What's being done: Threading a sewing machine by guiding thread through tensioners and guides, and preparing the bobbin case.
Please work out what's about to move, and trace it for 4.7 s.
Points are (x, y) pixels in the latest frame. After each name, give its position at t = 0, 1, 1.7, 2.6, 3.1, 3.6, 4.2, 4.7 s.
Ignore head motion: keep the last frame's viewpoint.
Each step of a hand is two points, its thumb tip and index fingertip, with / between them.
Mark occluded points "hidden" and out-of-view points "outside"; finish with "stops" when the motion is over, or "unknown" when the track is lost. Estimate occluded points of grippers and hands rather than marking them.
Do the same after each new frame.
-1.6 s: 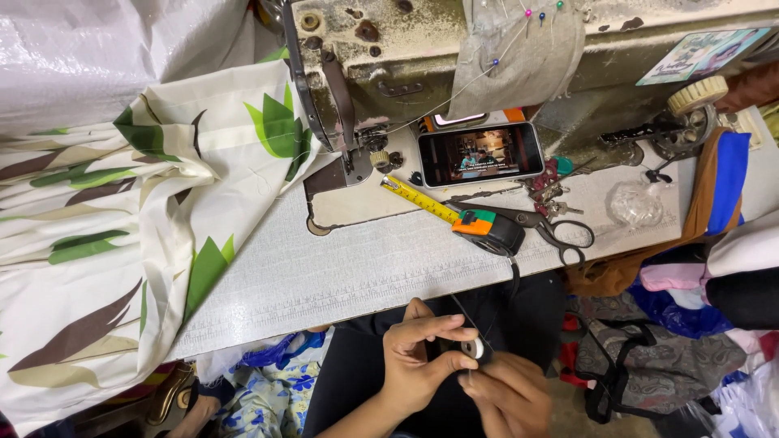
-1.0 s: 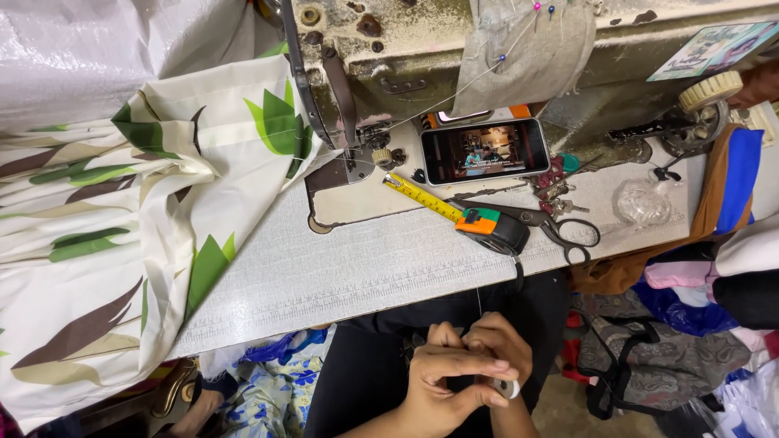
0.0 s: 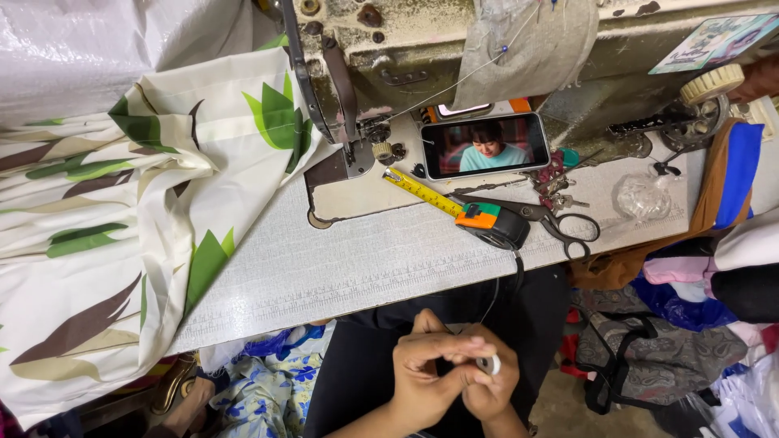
metal bobbin with white thread: (489, 364) (468, 334) (464, 356) (466, 357) (460, 329) (482, 364) (464, 328) (485, 359)
left hand: (493, 373)/(484, 345) (471, 343)/(462, 318) (463, 359)/(458, 335) (468, 370)/(460, 335) (466, 338)/(452, 312) (486, 377)/(478, 343) (468, 340)/(458, 311) (488, 374)/(483, 343)
right hand: (477, 378)/(456, 363) (445, 369)/(444, 381) (439, 370)/(441, 371) (471, 330)/(461, 337) (454, 363)/(448, 369) (498, 335)/(489, 330) (459, 366)/(452, 366) (502, 328)/(488, 322)

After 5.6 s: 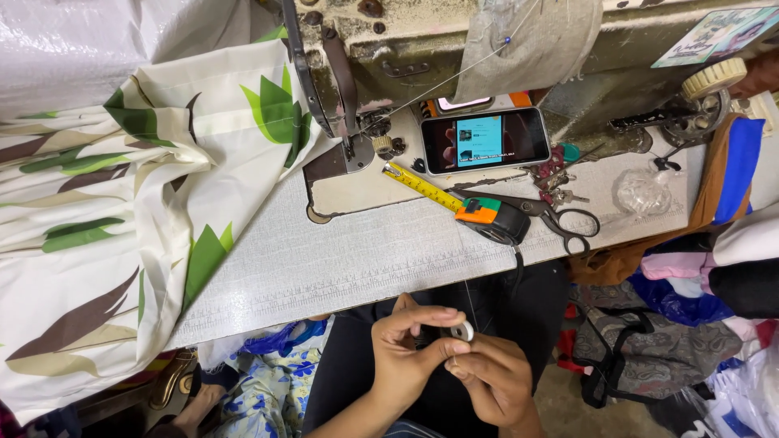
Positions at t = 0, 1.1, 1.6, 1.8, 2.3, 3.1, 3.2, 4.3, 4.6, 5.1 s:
metal bobbin with white thread: (464, 331) (437, 306) (440, 342) (439, 343) (411, 307) (352, 285) (307, 277) (423, 324) (424, 316) (438, 322)
orange and green tape measure: (493, 219) (493, 219) (493, 219) (493, 219) (493, 219) (476, 238) (500, 246) (498, 226) stops
left hand: (468, 340)/(455, 321) (441, 314)/(424, 296) (444, 353)/(434, 322) (437, 357)/(430, 323) (410, 317)/(392, 279) (358, 292)/(332, 266) (313, 285)/(285, 263) (425, 335)/(404, 300) (426, 328)/(403, 290) (438, 333)/(415, 284)
right hand: (458, 365)/(451, 365) (429, 349)/(419, 349) (453, 310)/(442, 308) (430, 359)/(418, 324) (411, 326)/(401, 318) (467, 250)/(478, 222) (496, 260)/(518, 230) (426, 360)/(438, 293) (414, 334)/(430, 294) (431, 329)/(443, 308)

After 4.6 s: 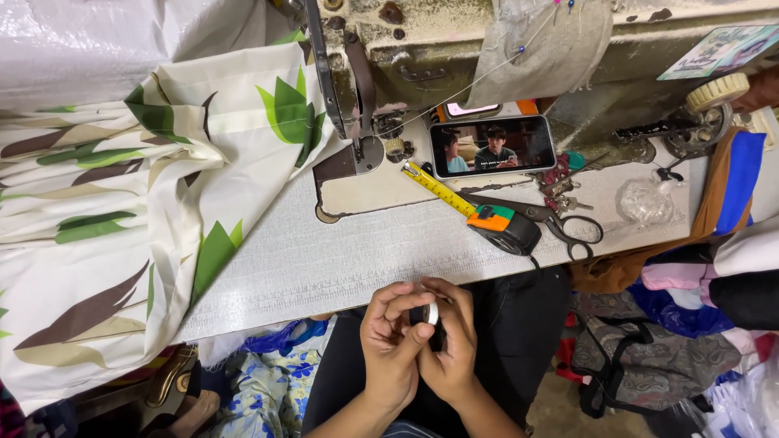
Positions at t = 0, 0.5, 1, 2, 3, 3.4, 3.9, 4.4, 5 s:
metal bobbin with white thread: (431, 314) (445, 320) (454, 314) (423, 340) (419, 306) (416, 302) (442, 337) (445, 343) (435, 319)
left hand: (433, 325)/(410, 288) (444, 330)/(422, 282) (408, 326)/(412, 298) (422, 350)/(433, 328) (424, 319)/(422, 297) (416, 312)/(417, 290) (434, 336)/(447, 335) (441, 350)/(433, 325) (435, 329)/(431, 314)
right hand: (421, 331)/(437, 293) (438, 327)/(450, 306) (444, 311)/(457, 296) (438, 333)/(434, 320) (433, 341)/(428, 343) (424, 346)/(424, 343) (446, 339)/(446, 335) (455, 317)/(457, 308) (435, 353)/(438, 346)

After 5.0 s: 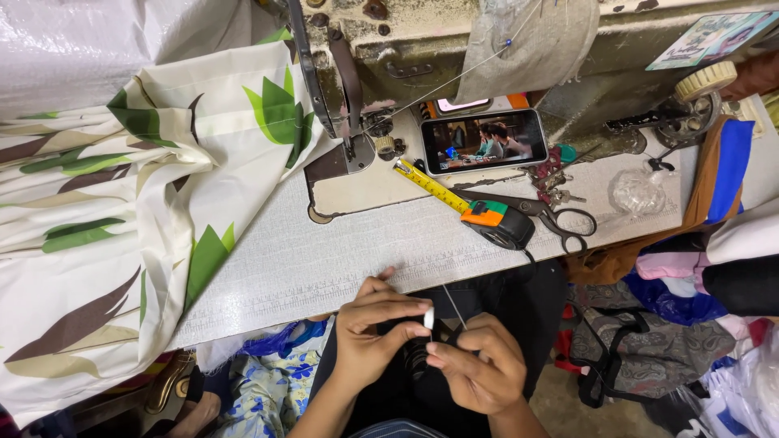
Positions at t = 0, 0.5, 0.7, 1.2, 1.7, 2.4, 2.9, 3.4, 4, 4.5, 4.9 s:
metal bobbin with white thread: (428, 318) (437, 359) (431, 362) (430, 356) (416, 350) (416, 362) (416, 373) (400, 359) (396, 345) (392, 322) (417, 316)
black metal scissors: (536, 208) (536, 208) (536, 208) (538, 219) (679, 285) (493, 328) (462, 291) (355, 243) (347, 239) stops
metal bobbin case: (399, 146) (399, 146) (399, 146) (399, 146) (399, 146) (399, 146) (399, 146) (399, 146) (409, 243) (421, 365) (428, 340)
left hand: (429, 327)/(425, 313) (437, 371)/(439, 351) (432, 376)/(431, 342) (432, 364)/(430, 351) (419, 356)/(423, 346) (420, 368)/(424, 356) (421, 379)/(425, 368) (400, 364)/(407, 352) (391, 344)/(394, 335) (389, 326)/(386, 313) (420, 326)/(407, 295)
right hand: (430, 351)/(433, 344) (507, 286)/(513, 269) (580, 230)/(568, 211) (581, 264)/(563, 210) (719, 343)/(715, 275) (514, 393)/(509, 341) (483, 360)/(489, 313) (408, 261)/(376, 234) (381, 158)/(374, 161) (425, 374)/(419, 356) (438, 347)/(446, 300)

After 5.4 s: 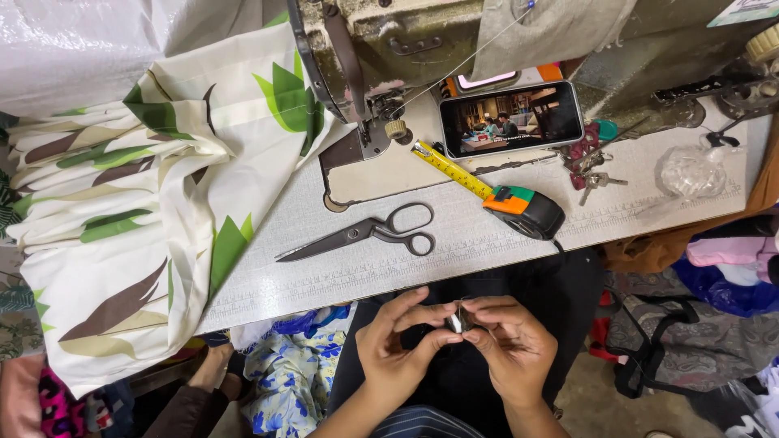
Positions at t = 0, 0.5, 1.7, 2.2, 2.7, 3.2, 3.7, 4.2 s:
metal bobbin case: (464, 319) (455, 322) (461, 318) (470, 335) (474, 353) (469, 366) (464, 366) (453, 335)
left hand: (455, 336)/(425, 293) (456, 340)/(437, 309) (443, 313)/(444, 314) (439, 305)/(442, 311) (412, 351)/(442, 360) (454, 369)/(477, 364) (468, 375)/(465, 362) (456, 344)/(461, 333)
right hand: (470, 333)/(479, 318) (461, 335)/(465, 315) (469, 325)/(479, 326) (474, 335)/(487, 339) (482, 350)/(489, 348) (482, 354)/(482, 352) (457, 343)/(468, 358) (522, 301)/(496, 298)

